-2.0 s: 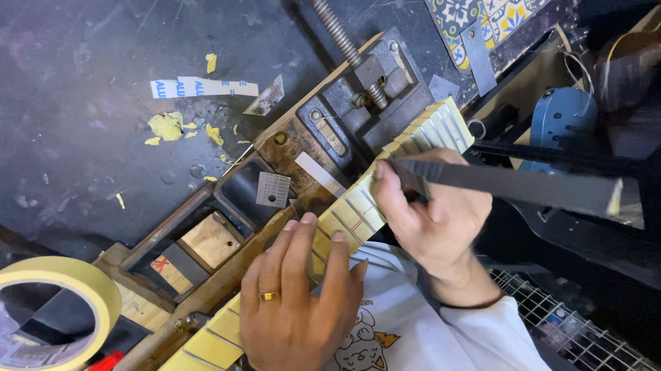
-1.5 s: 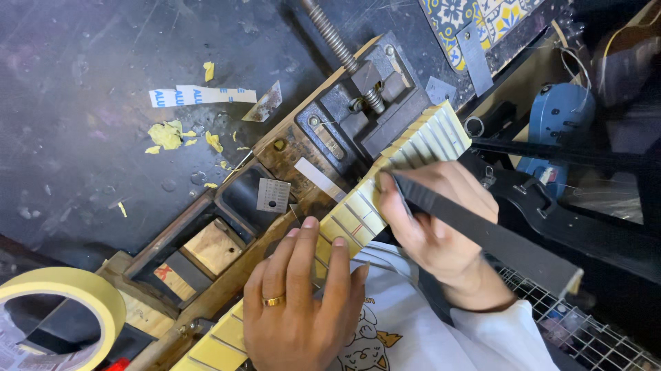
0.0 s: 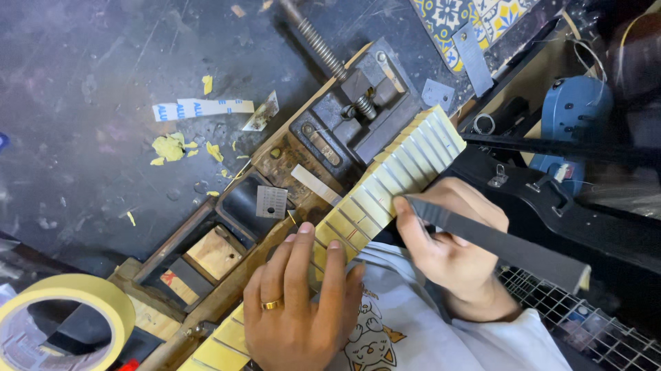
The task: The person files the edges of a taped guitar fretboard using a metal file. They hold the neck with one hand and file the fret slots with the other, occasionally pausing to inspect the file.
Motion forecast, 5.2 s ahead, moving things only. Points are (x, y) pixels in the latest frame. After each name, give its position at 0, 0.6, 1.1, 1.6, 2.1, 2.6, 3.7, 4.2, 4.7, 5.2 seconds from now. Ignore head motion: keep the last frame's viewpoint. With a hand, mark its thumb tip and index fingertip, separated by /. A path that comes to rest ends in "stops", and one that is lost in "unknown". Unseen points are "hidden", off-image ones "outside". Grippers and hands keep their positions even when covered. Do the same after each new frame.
long dark grey abrasive file strip: (494, 241) (436, 237) (465, 256) (501, 246) (483, 287) (471, 295) (511, 242) (502, 219) (457, 247) (427, 268)
right hand: (397, 198)/(411, 215) (372, 180)/(382, 184) (389, 204)/(395, 206) (399, 210)/(414, 211) (409, 220)/(415, 219) (404, 217)/(412, 218) (405, 206)/(419, 220) (392, 192)/(407, 205) (379, 187)/(390, 200) (404, 207)/(393, 189)

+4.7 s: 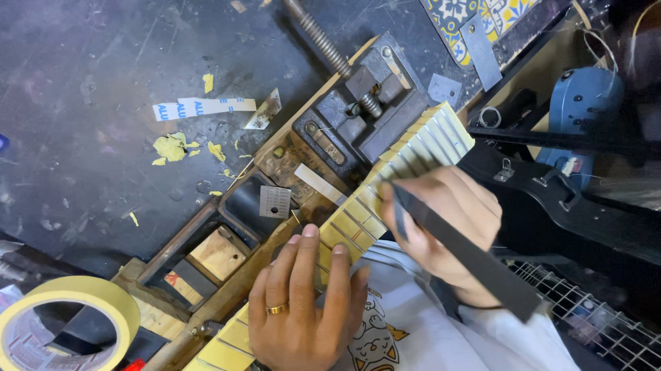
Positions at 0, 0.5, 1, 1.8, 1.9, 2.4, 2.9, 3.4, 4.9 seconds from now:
long dark grey abrasive file strip: (463, 250) (431, 273) (458, 286) (399, 267) (417, 274) (447, 284) (479, 255) (478, 201) (495, 252)
left hand: (367, 272)/(343, 249) (369, 277)/(343, 248) (370, 272)/(343, 249) (365, 273)/(341, 250) (359, 273)/(340, 251) (356, 264)/(343, 251) (363, 269)/(343, 249) (368, 273)/(346, 248) (371, 266)/(346, 245)
right hand: (382, 188)/(393, 201) (408, 210)/(396, 189) (406, 212)/(412, 215) (378, 207)/(386, 181) (390, 218)/(392, 191) (406, 221)/(404, 212) (391, 195)/(401, 201) (382, 172)/(397, 187) (400, 191)/(402, 193)

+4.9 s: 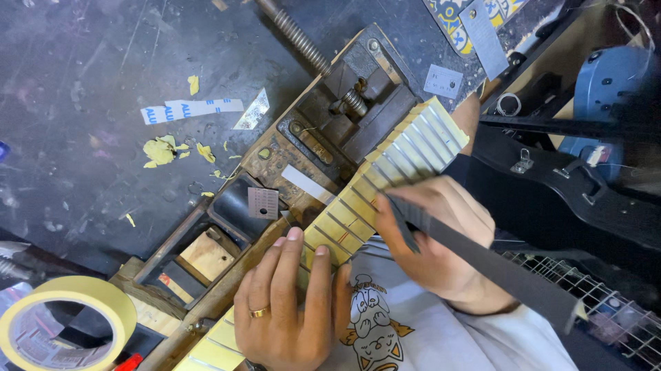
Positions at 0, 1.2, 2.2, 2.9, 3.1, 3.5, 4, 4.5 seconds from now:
long dark grey abrasive file strip: (479, 260) (431, 210) (472, 251) (504, 260) (547, 256) (518, 232) (368, 231) (405, 241)
right hand: (382, 194)/(385, 195) (355, 170)/(361, 178) (381, 193)/(387, 213) (401, 222)/(409, 225) (430, 220)/(436, 217) (413, 209)/(419, 209) (381, 181)/(370, 184) (390, 187)/(375, 188)

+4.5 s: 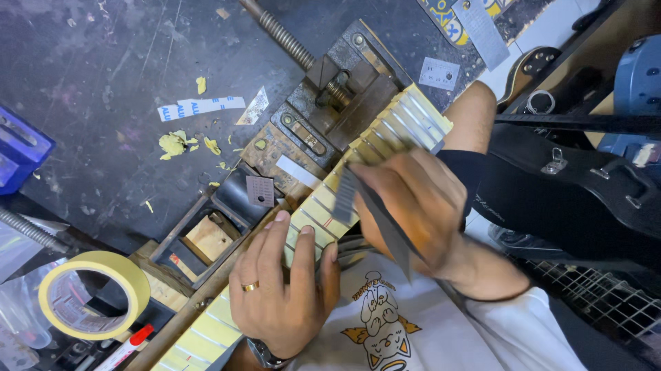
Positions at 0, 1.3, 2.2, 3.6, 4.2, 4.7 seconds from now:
long dark grey abrasive file strip: (382, 221) (501, 208) (488, 227) (431, 174) (473, 223) (406, 163)
right hand: (367, 168)/(354, 170) (392, 193)/(399, 198) (381, 193)/(392, 196) (345, 161)/(360, 166) (376, 189)/(388, 186) (346, 159)/(366, 168)

